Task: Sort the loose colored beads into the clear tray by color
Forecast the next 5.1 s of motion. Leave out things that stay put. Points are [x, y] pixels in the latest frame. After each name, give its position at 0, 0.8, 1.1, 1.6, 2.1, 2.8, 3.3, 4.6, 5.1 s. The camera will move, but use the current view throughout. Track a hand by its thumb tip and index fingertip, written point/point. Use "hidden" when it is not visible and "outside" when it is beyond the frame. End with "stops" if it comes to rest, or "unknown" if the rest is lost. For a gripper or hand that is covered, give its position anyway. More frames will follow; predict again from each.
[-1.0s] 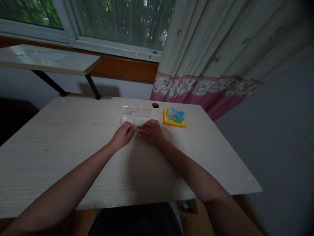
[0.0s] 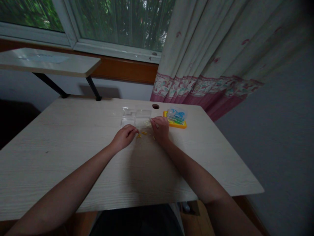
small pale yellow bead: hidden hidden [139, 136] [137, 130] [137, 131] [138, 130] [139, 129] [148, 121] hidden
left hand: [136, 130]/[138, 133] [139, 139]/[141, 136] [139, 138]/[139, 137] [136, 128]/[135, 132] [137, 129]/[135, 134] [137, 130]/[139, 132] [137, 130]/[139, 131] [138, 135]/[143, 129] [137, 135]/[142, 133]
right hand: [152, 119]/[150, 120] [150, 120]/[148, 120] [150, 120]/[147, 121] [140, 133]/[137, 129] [139, 134]/[138, 133] [140, 132]/[139, 131] [141, 131]/[138, 129] [149, 121]/[147, 121] [149, 122]/[147, 122]

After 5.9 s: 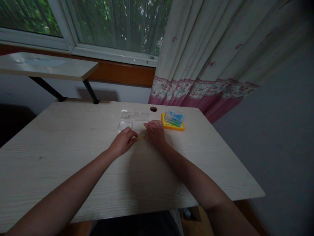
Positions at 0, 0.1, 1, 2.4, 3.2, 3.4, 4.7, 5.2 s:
small pale yellow bead: [137, 138] [137, 138] [135, 135] [139, 131] hidden hidden hidden hidden
left hand: [136, 139]/[138, 138] [136, 139]/[138, 138] [135, 134]/[135, 135] [133, 130]/[137, 133] [139, 142]/[144, 136] [139, 142]/[143, 136] [137, 141]/[138, 140] [137, 139]/[137, 139]
right hand: [146, 125]/[144, 125] [146, 125]/[144, 125] [145, 126]/[143, 126] [141, 131]/[140, 130] [147, 125]/[145, 125] stops

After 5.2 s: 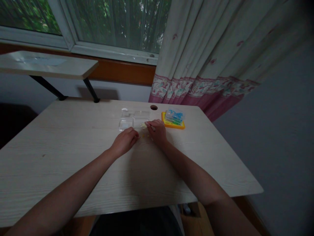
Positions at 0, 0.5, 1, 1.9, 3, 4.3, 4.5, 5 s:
small pale yellow bead: [138, 136] [136, 131] [143, 125] hidden hidden hidden hidden hidden
small yellow bead: hidden hidden hidden hidden hidden [137, 136] [136, 135] [123, 123]
left hand: [138, 137]/[138, 137] [134, 130]/[135, 134] [134, 130]/[137, 133] [136, 135]/[138, 134] [135, 137]/[134, 136] [137, 136]/[136, 136] [137, 135]/[136, 135] [122, 122]/[122, 123]
right hand: [147, 123]/[146, 125] [138, 133]/[137, 131] [144, 125]/[143, 125] [148, 127]/[148, 128] [147, 135]/[147, 136] [145, 132]/[145, 132] stops

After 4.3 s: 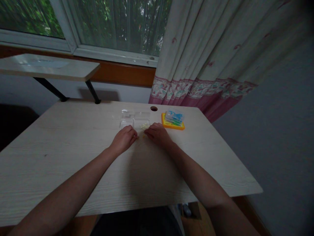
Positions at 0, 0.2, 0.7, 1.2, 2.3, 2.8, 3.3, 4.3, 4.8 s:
small yellow bead: [137, 136] [136, 135] [123, 123] [123, 124] hidden hidden hidden hidden hidden
small pale yellow bead: hidden hidden hidden hidden hidden [152, 138] [152, 138] [148, 126] [148, 124]
left hand: [137, 137]/[136, 137] [137, 135]/[136, 136] [123, 123]/[122, 124] [122, 122]/[122, 124] [136, 133]/[138, 133] [134, 133]/[138, 131] [131, 131]/[136, 128] [132, 130]/[135, 128] [129, 132]/[133, 129]
right hand: [145, 133]/[145, 133] [145, 133]/[145, 133] [145, 133]/[144, 132] [147, 130]/[146, 130] [152, 123]/[151, 124] [154, 137]/[151, 135] [155, 138]/[152, 139] [150, 126]/[149, 127] [150, 124]/[148, 125]

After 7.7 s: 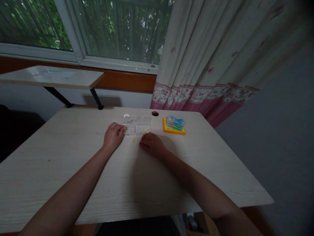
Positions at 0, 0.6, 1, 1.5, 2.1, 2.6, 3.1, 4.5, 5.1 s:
small yellow bead: hidden [140, 136] [138, 136] [128, 129] hidden hidden hidden hidden hidden
small yellow bead: hidden hidden hidden hidden [144, 141] [141, 137] [132, 131] stops
left hand: [125, 128]/[125, 129] [139, 137]/[139, 142] [139, 136]/[139, 140] [126, 129]/[127, 128] [124, 128]/[127, 127] [140, 141]/[142, 136] [131, 132]/[131, 132] [127, 129]/[128, 128] [135, 139]/[138, 135]
right hand: [140, 145]/[140, 144] [143, 139]/[141, 137] [142, 140]/[138, 137] [146, 144]/[144, 140] [146, 141]/[145, 141] [141, 137]/[139, 140] [141, 142]/[136, 140] [139, 142]/[136, 141] [141, 137]/[139, 138]

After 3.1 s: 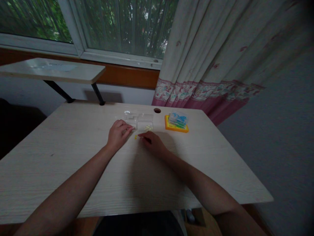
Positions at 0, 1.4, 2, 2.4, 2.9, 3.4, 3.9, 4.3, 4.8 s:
small yellow bead: hidden [138, 136] [140, 133] [142, 132] [142, 132] [128, 124] hidden hidden hidden
small yellow bead: hidden hidden hidden hidden hidden [137, 139] [137, 138] [140, 135] [143, 132]
left hand: [133, 128]/[133, 129] [129, 126]/[130, 125] [137, 135]/[140, 132] [141, 135]/[142, 131] [139, 134]/[141, 131] [127, 124]/[128, 124] [128, 125]/[129, 124] [128, 125]/[130, 124] [140, 135]/[143, 131]
right hand: [143, 139]/[138, 136] [141, 139]/[138, 138] [143, 134]/[141, 135] [142, 132]/[141, 137] [142, 133]/[141, 139] [140, 139]/[137, 138] [140, 139]/[137, 140] [142, 135]/[141, 136] [143, 132]/[141, 135]

